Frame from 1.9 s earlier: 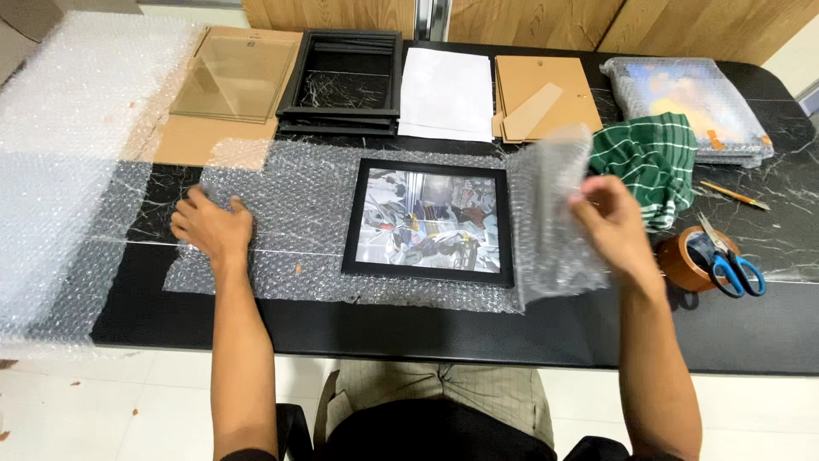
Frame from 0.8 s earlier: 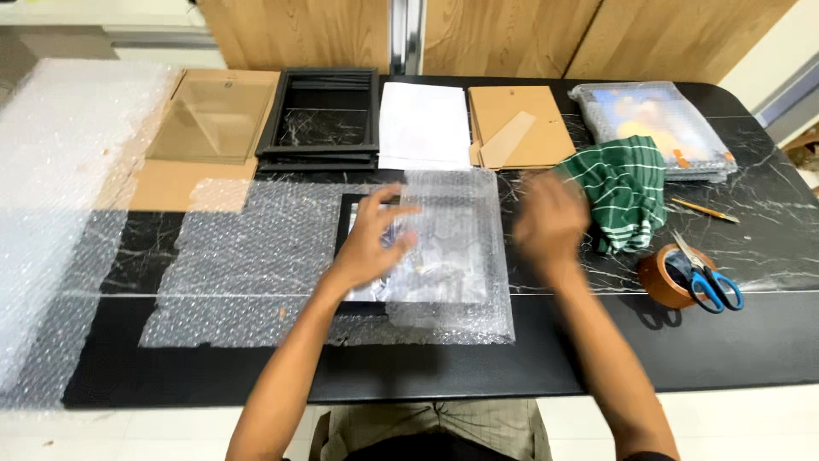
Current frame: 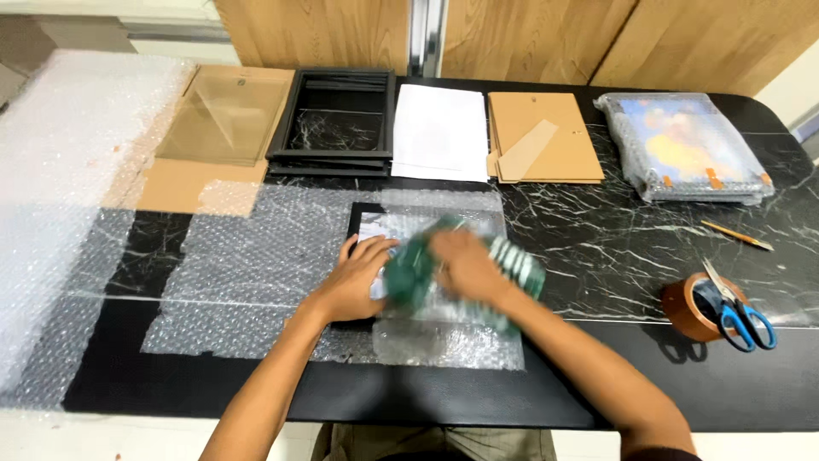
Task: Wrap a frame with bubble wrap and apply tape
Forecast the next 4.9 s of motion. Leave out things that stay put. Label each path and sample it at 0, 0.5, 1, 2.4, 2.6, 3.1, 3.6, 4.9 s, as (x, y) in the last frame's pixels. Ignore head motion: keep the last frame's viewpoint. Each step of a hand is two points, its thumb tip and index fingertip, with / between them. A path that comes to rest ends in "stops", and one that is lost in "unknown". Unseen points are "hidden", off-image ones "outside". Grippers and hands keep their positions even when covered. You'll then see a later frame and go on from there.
cut bubble wrap sheet: (358, 275) (351, 278) (343, 290) (438, 285) (438, 282) (422, 284) (422, 284) (431, 283)
green plaid cloth: (461, 271) (508, 299) (595, 256) (595, 256) (607, 261) (466, 269) (457, 276) (587, 305)
left hand: (395, 304)/(390, 275) (400, 305)/(386, 274) (345, 249)/(334, 236) (432, 281)/(434, 264) (433, 280)/(435, 267) (401, 276)/(403, 249) (402, 284)/(401, 257) (539, 294)/(545, 285)
right hand: (435, 273)/(431, 253) (461, 312)/(453, 285) (422, 299)/(426, 271) (514, 234)/(510, 230) (552, 235)/(572, 218) (453, 262)/(468, 241) (423, 257)/(403, 219) (602, 248)/(637, 230)

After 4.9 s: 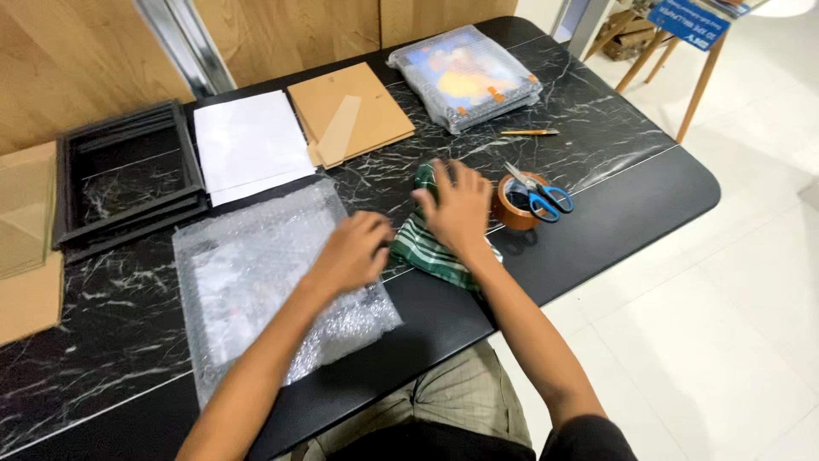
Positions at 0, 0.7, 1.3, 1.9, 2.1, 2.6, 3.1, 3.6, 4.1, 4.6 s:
green plaid cloth: (435, 243) (452, 228) stops
brown tape roll: (521, 201) (523, 199) (416, 200) (256, 236) (241, 243) (246, 252) (243, 252) (252, 251) (250, 249) (257, 252)
blue-handled scissors: (537, 193) (538, 188) (481, 198) (490, 208) stops
left hand: (385, 255)/(387, 245) (516, 221)/(505, 160) (434, 236)/(413, 166) (283, 265)/(234, 206) (267, 268)/(217, 212) (267, 274)/(224, 222) (267, 270)/(220, 221) (274, 265)/(228, 222) stops
right hand: (416, 191)/(435, 164) (514, 213)/(538, 175) (478, 211)/(486, 193) (265, 250)/(265, 249) (253, 230)/(255, 229) (285, 202)/(282, 200) (260, 241)/(256, 243) (273, 240)/(268, 238) (263, 237)/(258, 236) (275, 241)/(286, 238)

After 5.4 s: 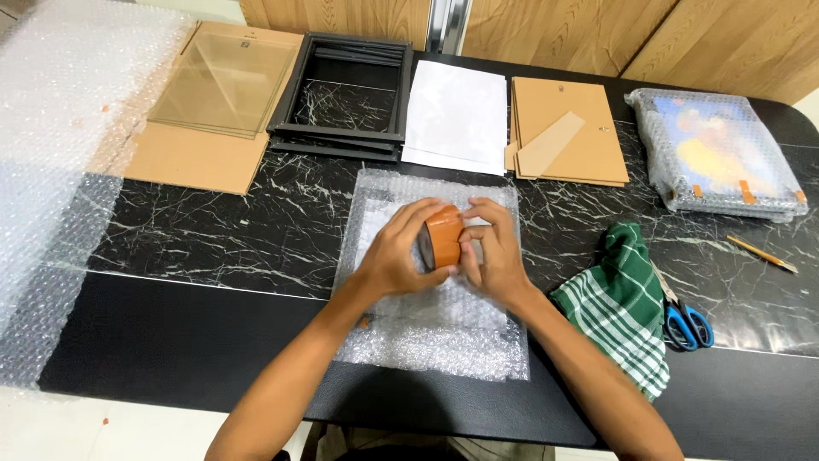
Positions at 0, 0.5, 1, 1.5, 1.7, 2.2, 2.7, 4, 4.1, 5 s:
brown tape roll: (442, 238) (467, 259) (566, 276) (567, 284) (568, 283) (563, 286) (567, 291) (574, 296) (570, 293) (558, 292)
blue-handled scissors: (681, 316) (681, 316) (681, 316) (679, 310) (683, 313) (732, 316) (663, 306) (668, 305) (681, 300) (693, 321)
left hand: (459, 270)/(446, 205) (485, 267)/(493, 233) (586, 253)/(579, 251) (592, 258)/(588, 260) (585, 263)/(591, 258) (587, 275)/(582, 267) (588, 271)/(588, 271) (604, 272)/(604, 266) (601, 269)/(602, 262) (574, 233)/(599, 228)
right hand: (463, 240)/(465, 240) (494, 238)/(491, 239) (594, 248)/(591, 251) (685, 321)/(702, 322) (683, 331)/(703, 328) (740, 338)/(749, 328) (678, 329)/(665, 296) (678, 327)/(671, 297) (687, 331)/(689, 298) (562, 310)/(566, 307)

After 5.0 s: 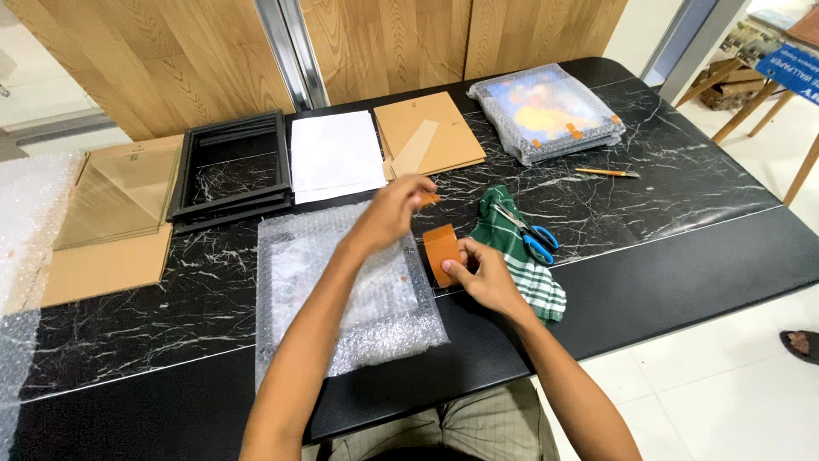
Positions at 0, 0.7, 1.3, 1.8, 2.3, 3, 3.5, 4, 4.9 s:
brown tape roll: (443, 255) (468, 212) (468, 212) (468, 212) (470, 208) (411, 213) (338, 222) (331, 237) (358, 229)
short strip of brown tape: (429, 199) (400, 229) (394, 253) (399, 251) hidden hidden (372, 246) hidden hidden
left hand: (419, 201)/(435, 190) (395, 233)/(399, 204) (369, 273)/(367, 262) (369, 275)/(389, 261) (422, 249)/(426, 230) (424, 246)/(405, 185) (356, 250)/(326, 199) (335, 260)/(318, 210) (355, 211)/(346, 214)
right hand: (445, 266)/(448, 263) (411, 227)/(407, 220) (403, 250)/(401, 246) (414, 242)/(416, 235) (451, 227)/(454, 215) (425, 218)/(427, 186) (356, 212)/(354, 213) (348, 220)/(354, 225) (355, 217)/(360, 219)

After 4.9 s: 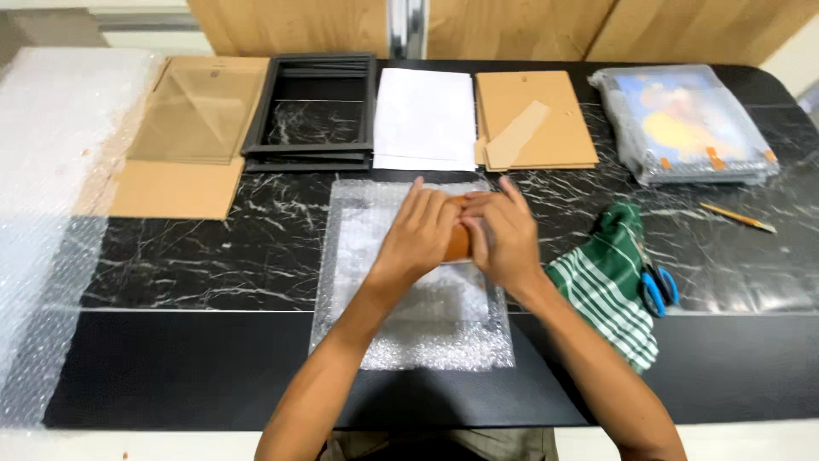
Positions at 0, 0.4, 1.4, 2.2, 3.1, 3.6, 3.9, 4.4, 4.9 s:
brown tape roll: (457, 230) (550, 249) (561, 259) (557, 256) (559, 258) (562, 257) (561, 257) stops
blue-handled scissors: (654, 280) (654, 280) (663, 282) (637, 280) (618, 255) (612, 247) (613, 251) (624, 259) (579, 260)
left hand: (463, 213)/(449, 210) (556, 227)/(555, 222) (555, 236)/(561, 227) (554, 230)/(557, 229) (551, 243)/(563, 229) (552, 243)/(563, 228) (552, 244)/(561, 230) (559, 240)/(560, 230) (561, 231)/(555, 234)
right hand: (459, 217)/(462, 220) (565, 224)/(565, 225) (671, 305)/(680, 283) (645, 310)/(646, 285) (637, 275)/(632, 246) (632, 268)/(625, 239) (633, 269)/(626, 248) (643, 289)/(640, 253) (543, 268)/(556, 260)

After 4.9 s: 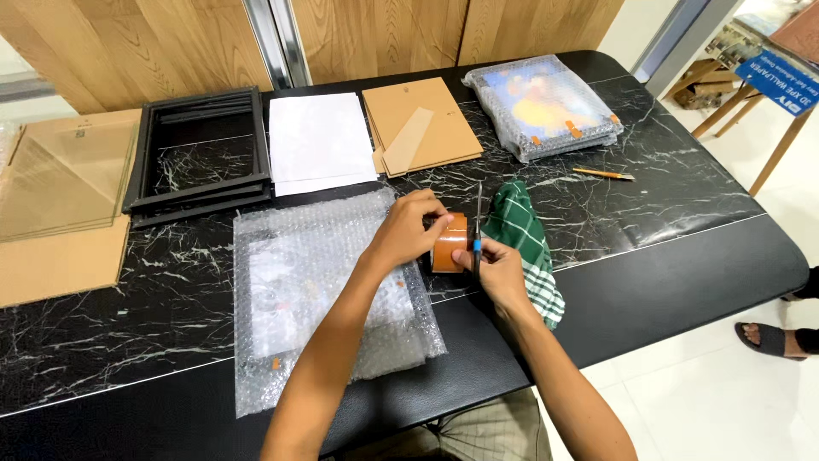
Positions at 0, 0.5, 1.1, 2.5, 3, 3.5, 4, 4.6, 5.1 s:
brown tape roll: (449, 243) (470, 227) (465, 216) (465, 216) (465, 216) (465, 216) (465, 216) (478, 212) (444, 228)
blue-handled scissors: (477, 239) (473, 220) (463, 209) (474, 210) (474, 210) (474, 210) (468, 209) (500, 194) hidden
short strip of brown tape: hidden (427, 195) (384, 205) (376, 217) (377, 217) (381, 217) stops
left hand: (449, 217)/(446, 221) (414, 184)/(425, 194) (378, 208)/(382, 204) (358, 229)/(359, 221) (370, 220)/(359, 220) (375, 216)/(370, 216) (414, 231)/(416, 222) (469, 246)/(445, 157) (437, 266)/(442, 176)
right hand: (447, 254)/(458, 245) (470, 242)/(482, 237) (468, 224)/(477, 210) (388, 213)/(387, 210) (393, 213)/(392, 211) (394, 213)/(397, 214) (482, 216)/(486, 213) (506, 206)/(511, 197) (455, 223)/(453, 192)

